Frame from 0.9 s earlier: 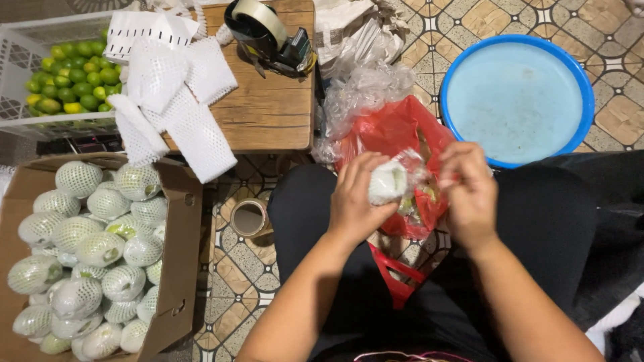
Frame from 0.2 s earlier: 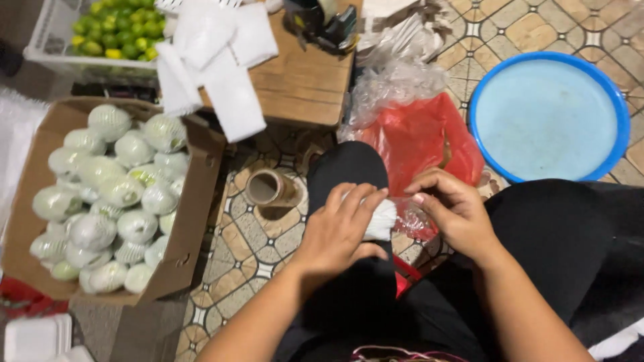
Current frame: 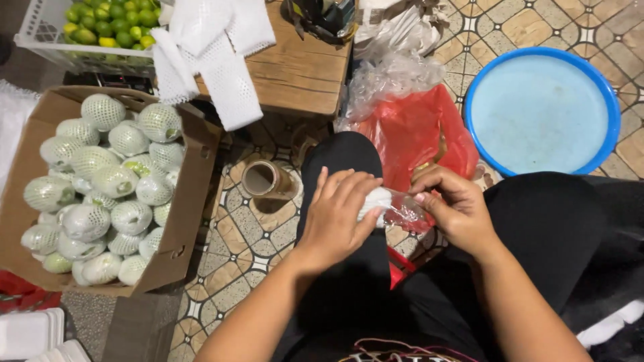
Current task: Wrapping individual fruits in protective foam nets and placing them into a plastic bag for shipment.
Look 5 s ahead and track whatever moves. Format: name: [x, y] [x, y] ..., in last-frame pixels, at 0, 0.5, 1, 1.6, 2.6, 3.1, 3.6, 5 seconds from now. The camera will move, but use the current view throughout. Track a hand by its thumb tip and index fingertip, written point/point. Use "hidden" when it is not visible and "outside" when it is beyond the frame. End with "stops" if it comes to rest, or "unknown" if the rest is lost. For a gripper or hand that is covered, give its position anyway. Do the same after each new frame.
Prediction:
green fruit in white foam net and clear film: [372, 205] [368, 200] [369, 202] [365, 201] [341, 201] [360, 231] [376, 219] [459, 217]
left hand: [378, 211]/[378, 180] [379, 197]/[380, 192] [382, 197]/[384, 188] [368, 192]/[370, 188] [339, 206]/[346, 183] [336, 201]/[340, 205] [341, 202]/[342, 229] [450, 222]/[447, 168]
right hand: [416, 196]/[413, 194] [404, 209]/[401, 214] [403, 195]/[405, 198] [374, 185]/[373, 182] [342, 195]/[337, 195] [347, 254]/[349, 203] [370, 248]/[389, 185] [508, 200]/[459, 182]

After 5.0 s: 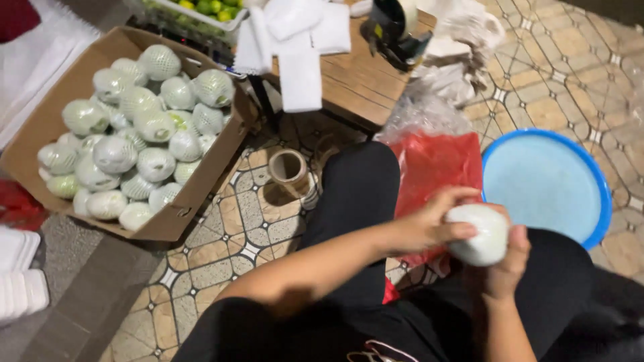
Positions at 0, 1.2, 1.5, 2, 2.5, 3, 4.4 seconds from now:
green fruit in white foam net and clear film: [477, 234] [433, 135] [429, 134] [432, 135] [441, 118] [449, 116] [280, 121]
left hand: [474, 232]/[476, 190] [433, 122]/[428, 126] [431, 118]/[422, 125] [432, 119]/[426, 118] [446, 105]/[437, 100] [447, 118]/[444, 100] [267, 120]/[268, 107]
right hand: [524, 228]/[483, 206] [424, 29]/[428, 33] [427, 41]/[430, 49] [422, 65]/[424, 73] [471, 99]/[470, 74] [460, 115]/[464, 103] [467, 175]/[489, 142]

